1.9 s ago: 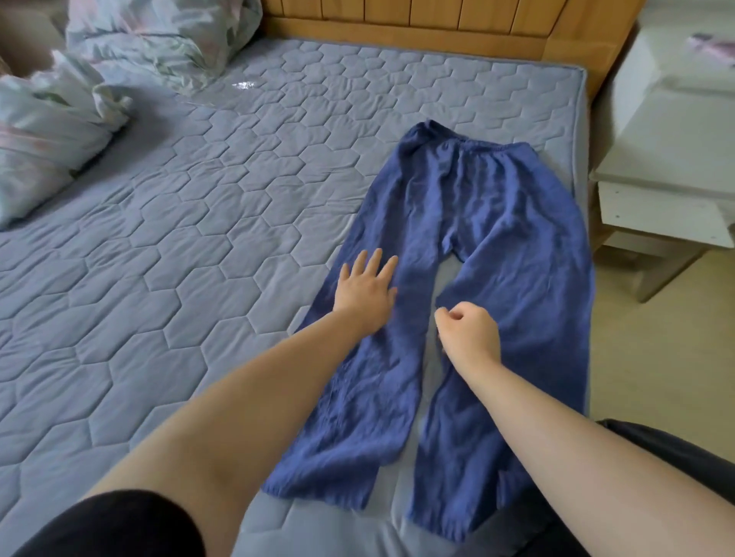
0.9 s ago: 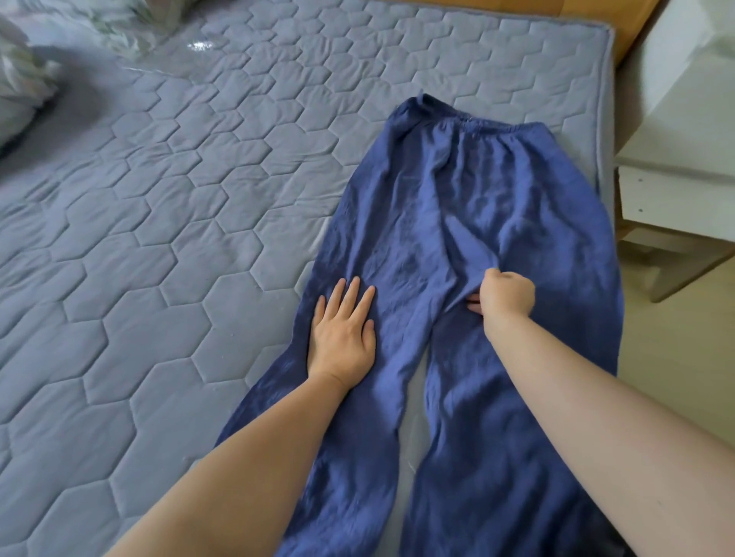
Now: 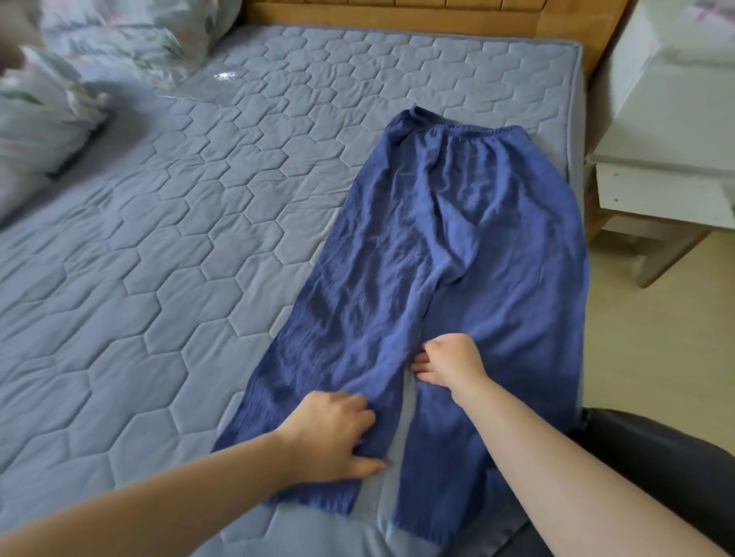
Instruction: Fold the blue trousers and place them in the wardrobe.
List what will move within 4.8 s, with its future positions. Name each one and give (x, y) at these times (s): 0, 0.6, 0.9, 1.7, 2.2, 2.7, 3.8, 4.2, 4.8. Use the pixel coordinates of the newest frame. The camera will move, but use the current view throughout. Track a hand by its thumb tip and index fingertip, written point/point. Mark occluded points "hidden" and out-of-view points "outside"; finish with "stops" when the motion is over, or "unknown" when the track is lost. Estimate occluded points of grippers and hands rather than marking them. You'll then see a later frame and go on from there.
blue trousers: (436, 287) (436, 301) (435, 299) (434, 270) (423, 265) (433, 260) (469, 225) (472, 221) (455, 246)
left hand: (382, 475)/(346, 443) (339, 481)/(363, 493) (366, 402)/(378, 414) (482, 242)/(468, 216) (475, 252)/(457, 233) (482, 223)/(465, 221) (565, 164)/(566, 166) (537, 148)/(537, 159) (495, 187)/(471, 181)
right hand: (426, 354)/(415, 356) (411, 377)/(411, 373) (444, 364)/(443, 360) (515, 239)/(523, 215) (498, 222)/(495, 200) (504, 177)/(502, 181) (526, 139)/(540, 127) (490, 130)/(482, 124) (434, 117)/(425, 114)

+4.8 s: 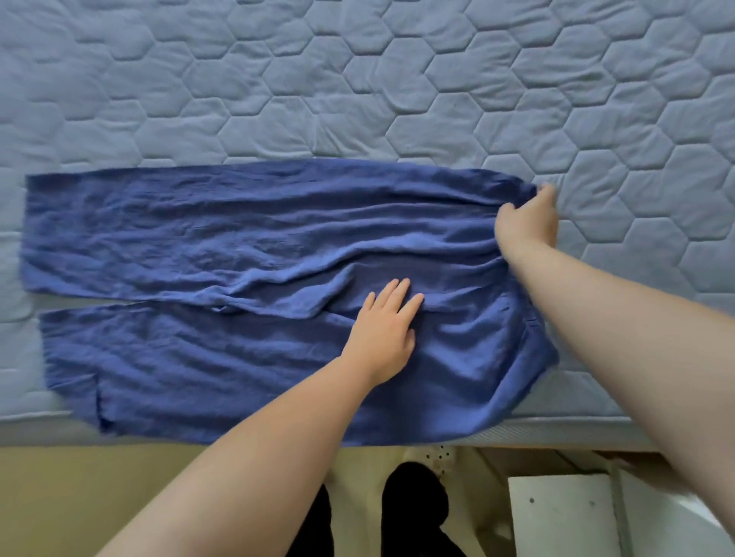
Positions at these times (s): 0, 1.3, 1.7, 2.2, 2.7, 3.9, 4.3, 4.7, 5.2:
blue trousers: (287, 299) (258, 309) (244, 301) (249, 301) (244, 247) (216, 217) (171, 253) (165, 261) (270, 246)
left hand: (405, 327)/(417, 295) (47, 475)/(70, 436) (70, 455)/(89, 428) (30, 355)/(45, 353) (5, 215)/(19, 218) (29, 221)/(12, 233) (51, 251)/(32, 251) (34, 263)/(27, 256) (179, 256)/(186, 224)
right hand: (515, 207)/(528, 193) (171, 456)/(169, 393) (208, 447)/(193, 401) (201, 375)/(182, 381) (204, 217)/(211, 229) (151, 167)/(163, 171) (36, 192)/(66, 191) (39, 172)/(46, 159) (242, 214)/(257, 189)

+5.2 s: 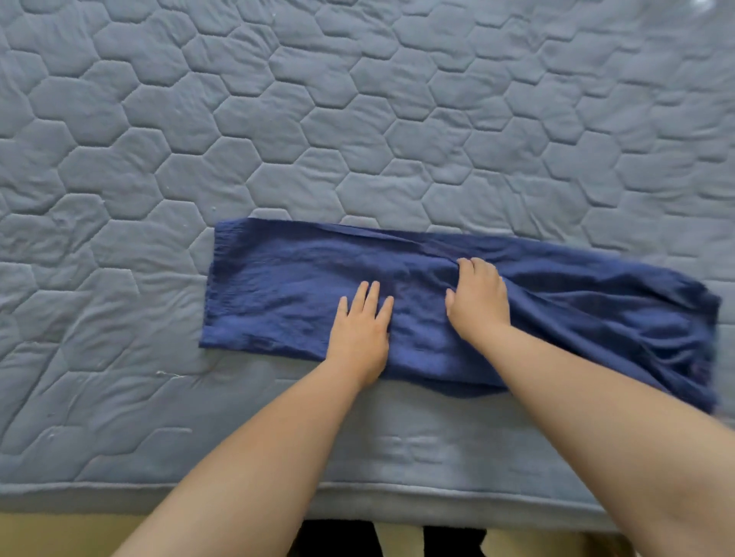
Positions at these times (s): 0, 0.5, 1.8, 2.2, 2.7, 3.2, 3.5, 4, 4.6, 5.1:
blue trousers: (442, 310) (439, 309) (460, 314) (462, 312) (474, 309) outside hidden hidden hidden hidden
left hand: (386, 323)/(388, 288) (574, 327)/(579, 305) (627, 365)/(622, 327) (619, 346)/(629, 309) (713, 332)/(719, 257) unknown
right hand: (450, 287)/(463, 262) (649, 353)/(653, 348) (673, 324)/(678, 333) outside outside unknown

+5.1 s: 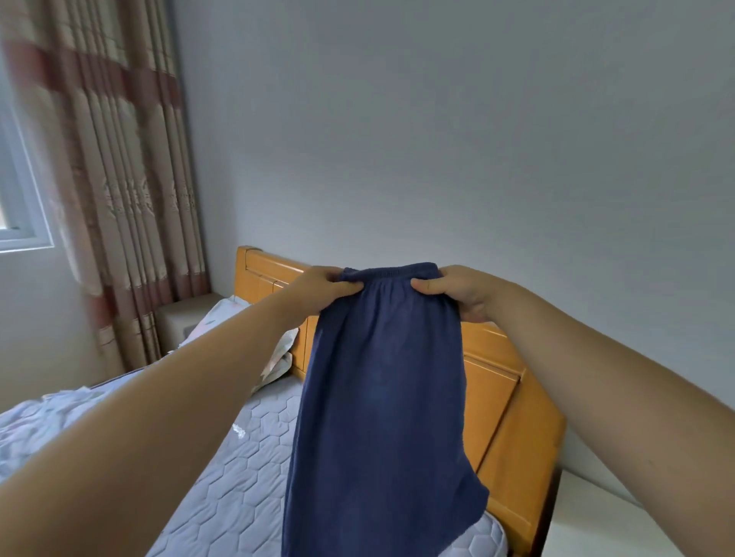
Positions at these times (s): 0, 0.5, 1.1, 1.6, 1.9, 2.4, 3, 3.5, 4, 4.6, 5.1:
blue trousers: (385, 425) (377, 366) (371, 307) (369, 550) outside outside outside outside outside outside outside
left hand: (362, 283)/(365, 284) (346, 271)/(344, 279) (342, 254)/(350, 261) outside outside outside outside outside outside outside outside
right hand: (408, 287)/(401, 291) (391, 277)/(396, 278) (402, 251)/(409, 256) outside outside outside outside outside outside outside outside

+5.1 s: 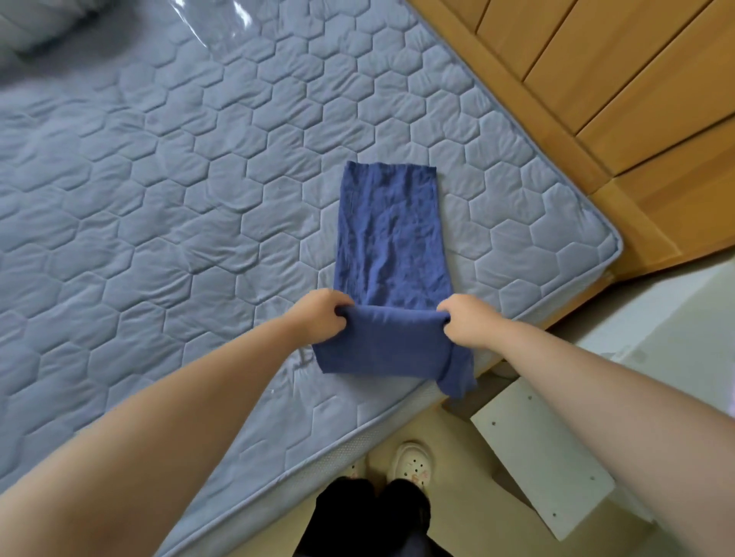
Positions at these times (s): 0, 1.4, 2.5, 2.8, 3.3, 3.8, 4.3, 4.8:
blue trousers: (390, 281) (390, 277) (393, 346) (393, 330) (393, 299) (392, 300) (391, 296) (420, 303)
left hand: (334, 318)/(351, 317) (330, 348)/(329, 334) (345, 397)/(359, 411) (340, 343)/(349, 351) (371, 310)/(377, 274) (348, 348)/(341, 306) (368, 348)/(373, 317) (381, 310)/(388, 305)
right hand: (456, 325)/(454, 328) (473, 363)/(470, 354) (460, 402)/(454, 407) (462, 342)/(457, 348) (412, 300)/(408, 268) (425, 329)/(448, 298) (415, 321)/(402, 294) (463, 284)/(450, 283)

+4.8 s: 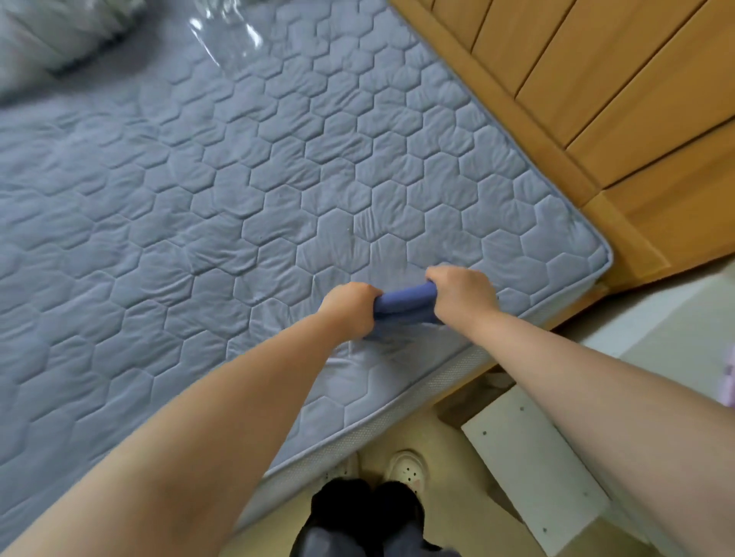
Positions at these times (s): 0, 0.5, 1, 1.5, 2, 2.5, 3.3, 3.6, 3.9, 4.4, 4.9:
blue trousers: (404, 306) (513, 372) hidden hidden hidden hidden hidden hidden hidden hidden hidden
left hand: (366, 312)/(374, 307) (408, 314)/(415, 316) unknown
right hand: (446, 288)/(433, 287) (688, 312)/(658, 319) unknown

